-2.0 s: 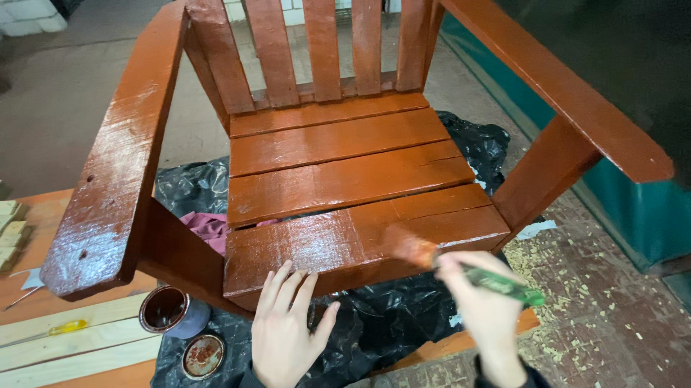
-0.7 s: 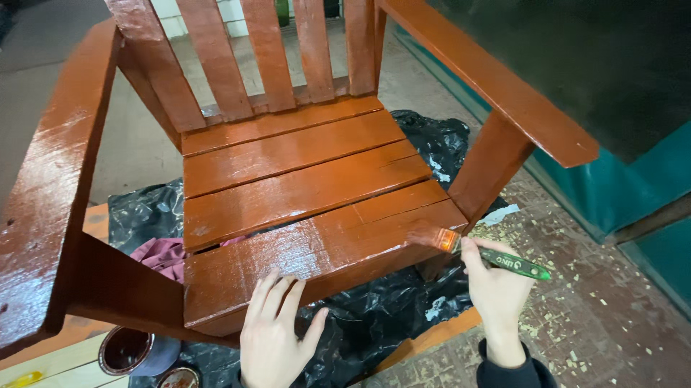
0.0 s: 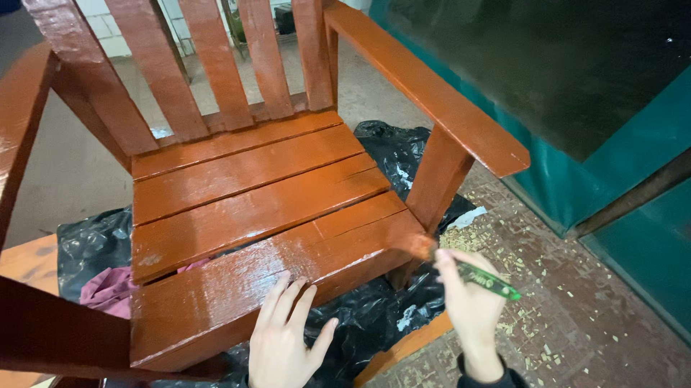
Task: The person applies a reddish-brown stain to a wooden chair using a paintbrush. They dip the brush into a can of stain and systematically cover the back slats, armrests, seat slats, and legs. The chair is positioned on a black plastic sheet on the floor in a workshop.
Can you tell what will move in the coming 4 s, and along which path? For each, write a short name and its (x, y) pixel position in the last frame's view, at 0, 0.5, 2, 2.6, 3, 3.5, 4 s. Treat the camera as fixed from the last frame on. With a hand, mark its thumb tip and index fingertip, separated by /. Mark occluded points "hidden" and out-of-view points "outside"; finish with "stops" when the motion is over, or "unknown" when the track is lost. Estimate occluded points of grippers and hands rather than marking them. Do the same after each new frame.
green-handled paintbrush: (453, 265) (474, 250) (430, 246) (428, 241) (413, 227) (430, 254) (424, 246)
left hand: (333, 315)/(313, 285) (365, 295)/(343, 268) (360, 311)/(342, 282) (365, 308)/(348, 280) (359, 311)/(340, 281) (339, 313)/(318, 282) (299, 320)/(277, 293)
right hand: (440, 253)/(445, 248) (462, 242)/(460, 243) (421, 241)/(422, 239) (421, 238)/(422, 238) (406, 228)/(410, 226) (418, 245)/(418, 247) (404, 243)/(405, 242)

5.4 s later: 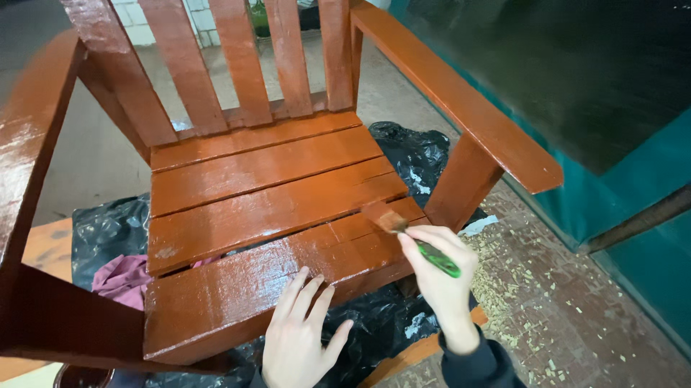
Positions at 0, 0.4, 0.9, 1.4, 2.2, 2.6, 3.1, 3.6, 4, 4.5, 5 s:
green-handled paintbrush: (413, 240) (424, 278) (392, 262) (392, 251) (383, 240) (380, 217) (355, 246) (357, 215) (340, 256) (342, 221) (318, 291)
left hand: (349, 317)/(330, 285) (353, 317)/(335, 285) (353, 322)/(335, 289) (358, 324)/(341, 288) (343, 317)/(323, 286) (338, 314)/(318, 284) (329, 312)/(307, 283) (331, 313)/(307, 280) (324, 315)/(299, 282) (329, 321)/(292, 285) (314, 336)/(265, 292)
right hand: (404, 237)/(406, 233) (413, 270)/(412, 277) (382, 263)/(384, 258) (383, 248)/(386, 242) (370, 250)/(376, 236) (369, 224)/(374, 233) (374, 248)/(352, 246) (353, 204)/(354, 214) (358, 248)/(338, 250) (338, 212)/(338, 222) (311, 286)/(310, 280)

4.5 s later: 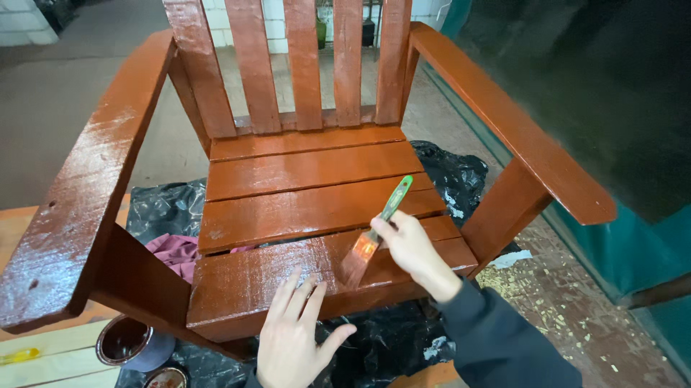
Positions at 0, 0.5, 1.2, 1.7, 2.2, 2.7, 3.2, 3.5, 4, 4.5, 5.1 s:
green-handled paintbrush: (377, 231) (349, 293) (364, 215) (331, 247) (323, 268) (316, 239) (294, 298) (295, 248) (303, 247) (359, 181) (349, 183)
left hand: (354, 325)/(323, 285) (338, 337)/(298, 287) (318, 340)/(275, 288) (325, 360)/(266, 289) (313, 341)/(260, 287) (287, 336)/(240, 291) (281, 336)/(235, 293) (282, 336)/(236, 292) (277, 339)/(229, 294) (297, 327)/(255, 280) (302, 314)/(261, 268)
right hand: (374, 221)/(373, 231) (343, 287)/(342, 281) (363, 217)/(360, 219) (322, 248)/(320, 251) (334, 260)/(322, 253) (310, 234)/(310, 240) (312, 285)/(287, 284) (288, 250)/(288, 251) (299, 248)/(295, 249) (350, 182)/(346, 180) (340, 182)/(343, 189)

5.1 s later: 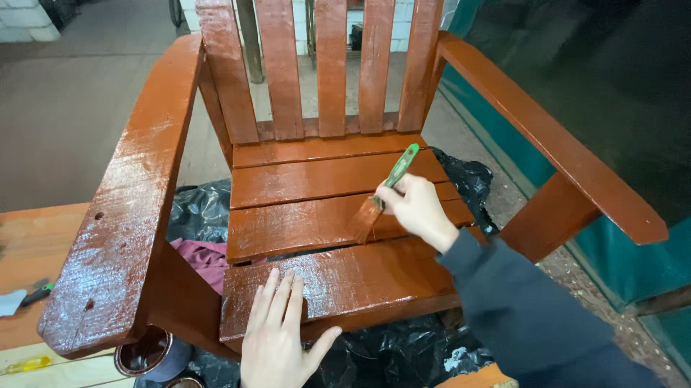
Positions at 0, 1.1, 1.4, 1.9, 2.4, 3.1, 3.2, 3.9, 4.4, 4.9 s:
green-handled paintbrush: (384, 192) (338, 246) (319, 304) (312, 235) (248, 336) (273, 331) (282, 311) outside outside outside
left hand: (340, 326)/(298, 278) (309, 338)/(268, 296) (301, 351)/(256, 308) (289, 372)/(245, 332) outside/(233, 355) outside/(237, 362) (273, 386)/(247, 357) outside/(199, 383) outside outside
right hand: (376, 191)/(378, 198) (332, 242)/(330, 249) (347, 301)/(310, 296) (307, 230)/(309, 235) (252, 322)/(229, 329) (265, 345)/(251, 338) (276, 323)/(259, 319) outside outside outside

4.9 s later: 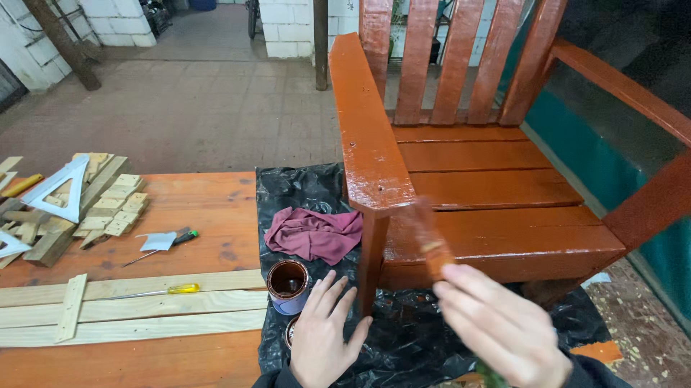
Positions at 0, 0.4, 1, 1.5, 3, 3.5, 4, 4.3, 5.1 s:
green-handled paintbrush: (450, 286) (407, 286) (381, 280) (363, 280) (383, 289) (460, 285) (403, 297) (521, 264) (489, 237)
left hand: (367, 316)/(354, 288) (363, 318)/(349, 290) (349, 316)/(336, 290) (348, 318)/(338, 290) (357, 313)/(347, 283) (342, 312)/(330, 286) (366, 305)/(355, 279) (391, 282)/(372, 248) (425, 290)/(404, 272)
right hand: (444, 342)/(431, 322) (372, 316)/(374, 297) (364, 304)/(370, 294) (348, 307)/(350, 295) (369, 336)/(381, 318) (453, 301)/(459, 297) (399, 323)/(399, 320) (485, 265)/(493, 258) (482, 239)/(483, 228)

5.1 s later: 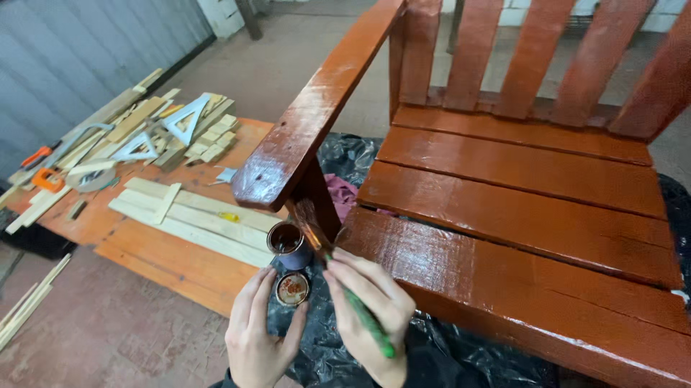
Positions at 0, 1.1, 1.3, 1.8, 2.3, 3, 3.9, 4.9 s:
green-handled paintbrush: (339, 275) outside (577, 115) (544, 217) (527, 195) (509, 115) (480, 248) (429, 173)
left hand: (299, 301)/(272, 274) (358, 286)/(349, 252) (383, 276)/(377, 252) (442, 287)/(436, 265) (431, 307)/(457, 294) outside (382, 290)/(374, 255) (363, 298)/(362, 265)
right hand: (331, 273)/(332, 261) outside (553, 95)/(554, 100) (518, 208)/(523, 203) (515, 186)/(522, 183) (555, 112)/(548, 128) (473, 244)/(472, 244) (417, 167)/(421, 172)

